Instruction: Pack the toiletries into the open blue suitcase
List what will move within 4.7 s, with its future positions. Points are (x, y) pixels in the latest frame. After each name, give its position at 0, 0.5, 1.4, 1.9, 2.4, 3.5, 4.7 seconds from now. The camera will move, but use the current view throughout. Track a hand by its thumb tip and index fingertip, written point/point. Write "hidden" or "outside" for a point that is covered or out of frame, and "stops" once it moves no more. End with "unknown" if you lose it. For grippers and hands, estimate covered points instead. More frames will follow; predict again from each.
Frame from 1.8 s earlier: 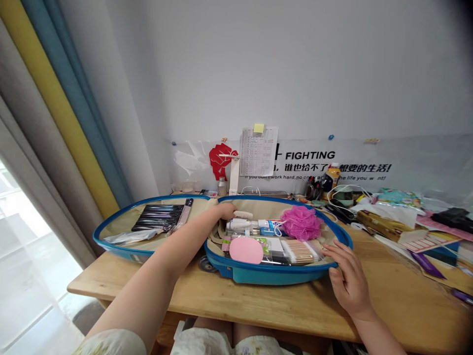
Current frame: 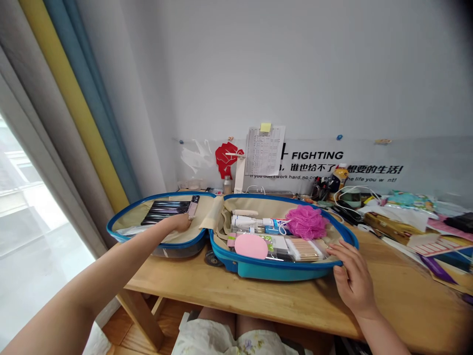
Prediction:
left hand: (194, 224)/(192, 219) (261, 218)/(259, 215) (269, 236)/(267, 232) stops

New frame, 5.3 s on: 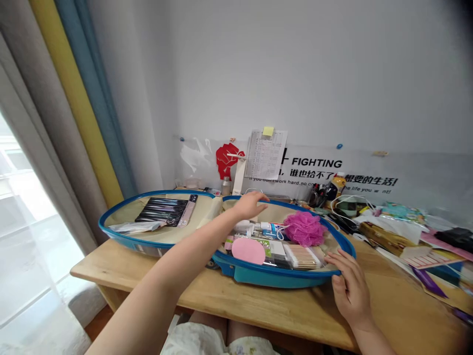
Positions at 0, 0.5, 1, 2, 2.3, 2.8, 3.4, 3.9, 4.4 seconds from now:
white plastic packet: (138, 227) hidden hidden (281, 231) stops
makeup brush set pack: (167, 211) (167, 211) (167, 211) (167, 211) (167, 211) (171, 210) (169, 208) (171, 200) (203, 184)

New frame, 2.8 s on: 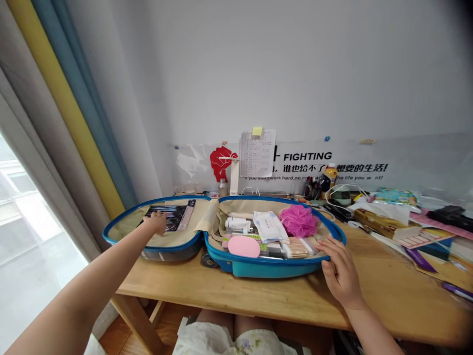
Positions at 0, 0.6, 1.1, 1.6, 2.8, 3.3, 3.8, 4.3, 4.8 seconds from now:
makeup brush set pack: (170, 216) (168, 214) (169, 207) (195, 189) (240, 228) (241, 228) (240, 229) (235, 228) (235, 228)
left hand: (172, 226)/(171, 216) (164, 227)/(176, 212) (161, 213)/(166, 208) (174, 201)/(185, 188) (218, 230)/(237, 226) (233, 229)/(238, 220) (238, 226)/(236, 217) (171, 250)/(176, 243) (183, 251)/(190, 249)
right hand: (323, 260)/(315, 247) (323, 260)/(315, 247) (323, 260)/(314, 247) (323, 260)/(314, 247) (324, 260)/(315, 248) (324, 260)/(314, 247) (323, 260)/(314, 247) (323, 259)/(315, 248) (345, 261)/(335, 249)

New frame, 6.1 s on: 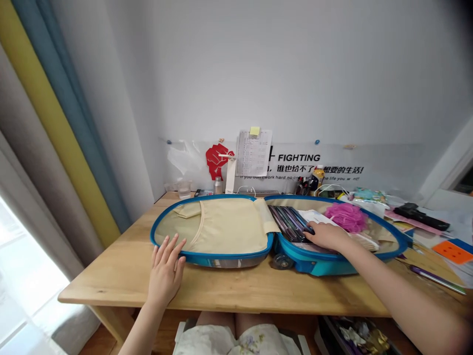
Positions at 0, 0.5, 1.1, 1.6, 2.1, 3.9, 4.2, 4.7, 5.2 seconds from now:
white plastic packet: (316, 218) (316, 218) (316, 218) (316, 218) (316, 218) (312, 213) (276, 186) (184, 237) (180, 240)
makeup brush set pack: (292, 225) (284, 210) (274, 192) (203, 219) stops

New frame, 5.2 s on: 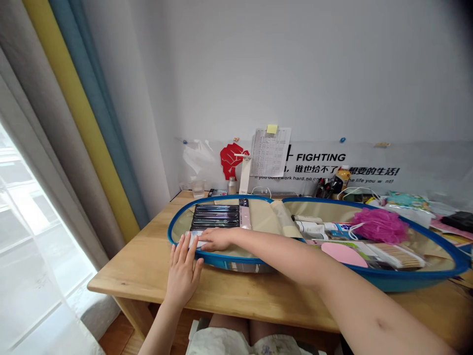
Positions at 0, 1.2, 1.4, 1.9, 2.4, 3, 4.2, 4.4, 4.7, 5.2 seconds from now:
white plastic packet: (197, 240) (211, 238) stops
pink oval sponge: (344, 254) (344, 254) (344, 254) (345, 254) (350, 246) (245, 239) (240, 242) stops
right hand: (199, 252)/(192, 241) (282, 214)/(275, 210) (336, 239)/(322, 231) (347, 255)/(331, 243) (345, 233)/(347, 231) (242, 234)/(240, 231) (288, 212)/(281, 211) (326, 234)/(322, 230) (340, 247)/(333, 244) (341, 247)/(336, 245)

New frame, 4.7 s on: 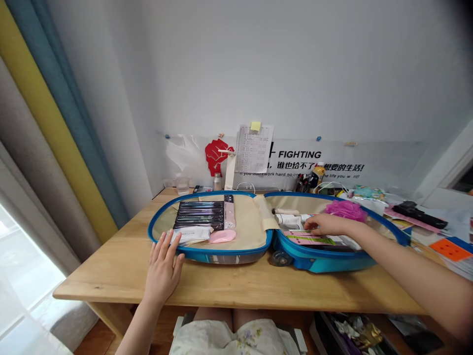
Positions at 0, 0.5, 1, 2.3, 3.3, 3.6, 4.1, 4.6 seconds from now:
slim pink and green packet: (305, 234) (301, 231) (256, 212) (229, 228) (229, 228) (229, 228) hidden hidden
slim pink and green packet: (310, 239) (310, 239) (310, 239) (310, 239) (305, 235) (309, 234) (234, 226) (225, 230)
right hand: (312, 235)/(306, 233) (313, 235)/(309, 233) (269, 217)/(264, 217) (315, 236)/(305, 231) (325, 249)/(318, 244) (321, 240)/(322, 235) (246, 227)/(243, 222) (235, 234)/(231, 231)

